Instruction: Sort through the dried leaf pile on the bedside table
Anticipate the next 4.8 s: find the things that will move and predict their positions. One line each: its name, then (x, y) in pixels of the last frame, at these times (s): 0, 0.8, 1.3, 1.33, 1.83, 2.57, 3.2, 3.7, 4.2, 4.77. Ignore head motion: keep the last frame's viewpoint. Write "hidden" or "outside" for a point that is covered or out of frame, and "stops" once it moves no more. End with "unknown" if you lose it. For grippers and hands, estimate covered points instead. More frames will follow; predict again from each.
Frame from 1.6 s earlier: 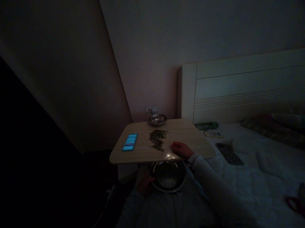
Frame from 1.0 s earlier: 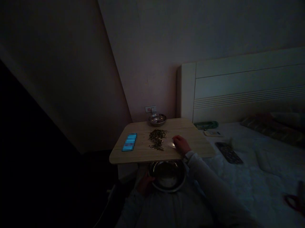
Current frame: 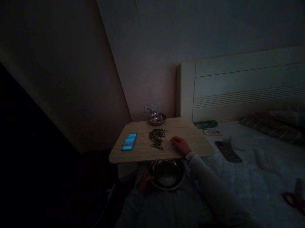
clear plastic scraper: (168, 142) (165, 143) (164, 144) (164, 144) (165, 144) (165, 143) (164, 143) (163, 143) (162, 144) (161, 144)

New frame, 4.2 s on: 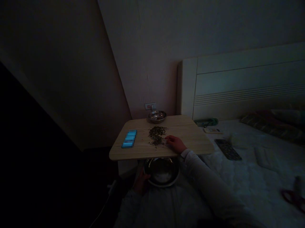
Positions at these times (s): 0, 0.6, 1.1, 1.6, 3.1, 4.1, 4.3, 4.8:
clear plastic scraper: (162, 141) (161, 141) (159, 142) (159, 144) (160, 148) (161, 150) (162, 150) (163, 146)

